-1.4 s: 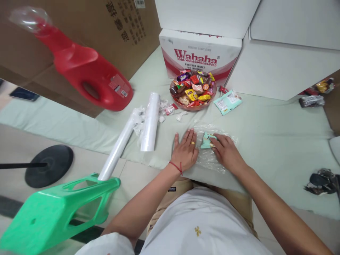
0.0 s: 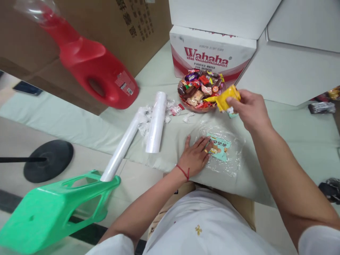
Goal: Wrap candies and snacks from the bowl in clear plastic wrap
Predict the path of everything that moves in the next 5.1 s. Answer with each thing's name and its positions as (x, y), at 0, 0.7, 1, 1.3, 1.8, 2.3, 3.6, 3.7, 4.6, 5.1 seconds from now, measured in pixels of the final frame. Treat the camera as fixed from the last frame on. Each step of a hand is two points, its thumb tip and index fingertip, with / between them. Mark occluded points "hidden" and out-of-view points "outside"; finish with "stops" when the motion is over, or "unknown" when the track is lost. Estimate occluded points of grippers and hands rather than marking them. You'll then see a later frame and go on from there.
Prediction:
clear plastic wrap sheet: (219, 149) (219, 149) (219, 149) (218, 147) (218, 144) (218, 142) (224, 142) (224, 143) (224, 145) (221, 143)
yellow snack packet: (227, 98) (218, 143) (219, 144) (218, 147) (218, 147) (220, 146) (220, 145) stops
left hand: (210, 155)/(214, 143) (207, 150)/(215, 144) (206, 146)/(209, 141) (197, 157)/(203, 155) (200, 158)/(202, 160) (210, 139)/(208, 142) (213, 153)/(222, 147) (213, 153)/(222, 147) (215, 154)/(224, 150) (214, 154)/(221, 154)
right hand: (224, 99)/(225, 101) (221, 140)/(220, 141) (225, 142)/(228, 153) (227, 165)/(227, 166) (232, 166)/(227, 165) (233, 147)/(233, 151) (253, 169)/(249, 156) (255, 162)/(250, 154) (221, 131)/(223, 131) (222, 151)/(218, 149)

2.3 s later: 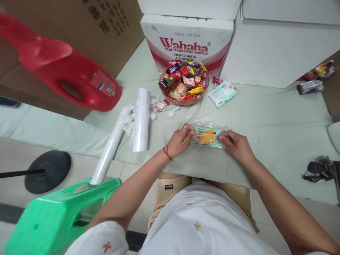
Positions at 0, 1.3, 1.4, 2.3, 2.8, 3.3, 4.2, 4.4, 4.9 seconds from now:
clear plastic wrap sheet: (208, 134) (214, 133) (214, 134) (214, 136) (210, 134) (213, 138) stops
left hand: (195, 131)/(194, 135) (201, 145)/(210, 138) (202, 145)/(210, 138) (203, 146)/(213, 141) (203, 146)/(210, 145) (196, 134)/(202, 126) (206, 144)/(217, 138) stops
right hand: (219, 137)/(221, 141) (242, 156)/(237, 144) (242, 150)/(237, 142) (208, 122)/(210, 122) (208, 141)/(205, 140) (207, 145)/(198, 141) (222, 158)/(211, 152) (231, 143)/(223, 134) (241, 141)/(232, 136)

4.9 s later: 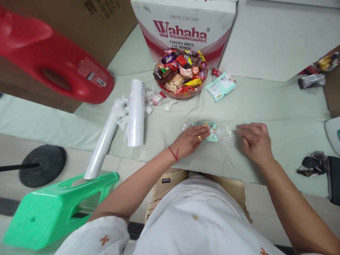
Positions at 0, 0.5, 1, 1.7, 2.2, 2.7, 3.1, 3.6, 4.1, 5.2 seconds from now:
clear plastic wrap sheet: (212, 132) (212, 132) (200, 132) (210, 134) (214, 130) (212, 128) (213, 127) (212, 125) (213, 123) (212, 129)
mint green snack packet: (210, 132) (209, 133) (202, 132) (211, 134) (214, 131) (213, 128) stops
yellow snack packet: (205, 130) (202, 131) (200, 132) (208, 135) (212, 134) (212, 132) (212, 131) (212, 130) (212, 131) (211, 134)
left hand: (201, 139)/(213, 134) (204, 143)/(215, 134) (171, 137)/(182, 132) (197, 147)/(205, 147) (207, 147)/(211, 141) (206, 134)/(205, 134) (204, 133)/(206, 133) (207, 140)/(216, 137) (207, 140)/(216, 138) (208, 138)/(215, 128)
right hand: (238, 136)/(230, 131) (236, 131)/(233, 125) (205, 140)/(202, 133) (209, 156)/(201, 149) (212, 145)/(209, 144) (212, 137)/(219, 140) (218, 137)/(220, 137) (215, 110)/(222, 105) (211, 103)/(217, 103) (214, 141)/(209, 131)

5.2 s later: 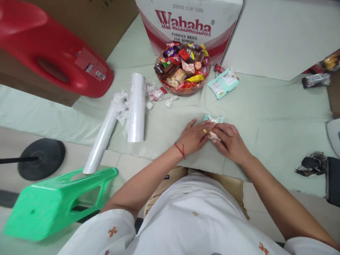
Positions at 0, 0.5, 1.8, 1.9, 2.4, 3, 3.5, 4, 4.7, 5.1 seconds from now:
clear plastic wrap sheet: (214, 127) (213, 131) (217, 148) (215, 147) (209, 142) (202, 146) (200, 144) (202, 144) (200, 146) (202, 143)
mint green snack packet: (214, 125) (213, 129) (217, 151) (215, 150) (207, 146) (201, 145) (199, 145) (202, 145) (200, 147) (200, 147)
yellow snack packet: (212, 132) (213, 132) (217, 144) (214, 143) (210, 141) (204, 146) (204, 143) (203, 143) (202, 143) (205, 139)
left hand: (209, 136)/(217, 126) (203, 133)/(214, 123) (213, 148)/(213, 142) (212, 151)/(212, 135) (200, 146)/(207, 142) (195, 152)/(204, 147) (196, 153)/(206, 146) (201, 144)/(204, 139) (202, 160)/(207, 143) (192, 152)/(201, 145)
right hand: (215, 139)/(211, 129) (224, 139)/(220, 124) (217, 151)/(215, 138) (217, 150)/(213, 140) (220, 150)/(223, 132) (214, 153)/(209, 142) (216, 147)/(207, 136) (209, 152)/(202, 140) (202, 158)/(201, 139) (200, 162)/(195, 146)

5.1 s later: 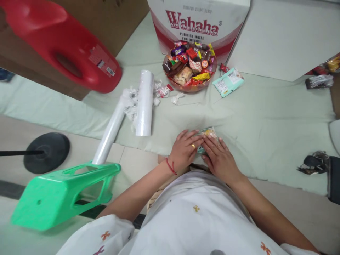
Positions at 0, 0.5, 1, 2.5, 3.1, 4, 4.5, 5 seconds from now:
clear plastic wrap sheet: (207, 136) (204, 136) (208, 139) hidden (337, 70) stops
mint green snack packet: (206, 140) (202, 135) (208, 141) hidden (337, 70) stops
crumpled piece of plastic wrap: (178, 98) (178, 98) (178, 98) (178, 98) (178, 98) (199, 120) (215, 119) (228, 120)
left hand: (196, 146)/(205, 139) (205, 155)/(212, 145) (194, 147)/(204, 140) (191, 138)/(192, 136) (138, 132)/(136, 126) (197, 121)/(195, 118) (199, 112)/(198, 117) (203, 132)/(199, 132)
right hand: (204, 156)/(199, 140) (209, 146)/(205, 132) (219, 147)/(211, 134) unknown

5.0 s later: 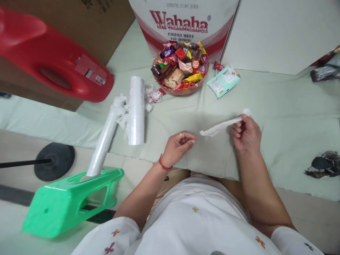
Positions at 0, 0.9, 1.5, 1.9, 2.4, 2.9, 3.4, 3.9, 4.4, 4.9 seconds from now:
crumpled piece of plastic wrap: (223, 125) (222, 137) (219, 145) (227, 144) (227, 148) (212, 156) (208, 159) (211, 155) (212, 159) (213, 157)
left hand: (197, 139)/(194, 138) (211, 139)/(206, 142) (219, 145)/(212, 147) (225, 151)/(214, 156) (219, 149)/(211, 152) (195, 144)/(191, 146) (194, 158)/(195, 161) (194, 157)/(193, 161) (213, 144)/(208, 151) (192, 139)/(192, 147)
right hand: (241, 114)/(243, 121) (225, 137)/(223, 141) (224, 141)/(222, 146) (232, 141)/(230, 145) (241, 138)/(238, 144) (236, 141)/(231, 146) (228, 141)/(214, 153) (221, 138)/(220, 142) (219, 146)/(217, 148) (237, 153)/(232, 156)

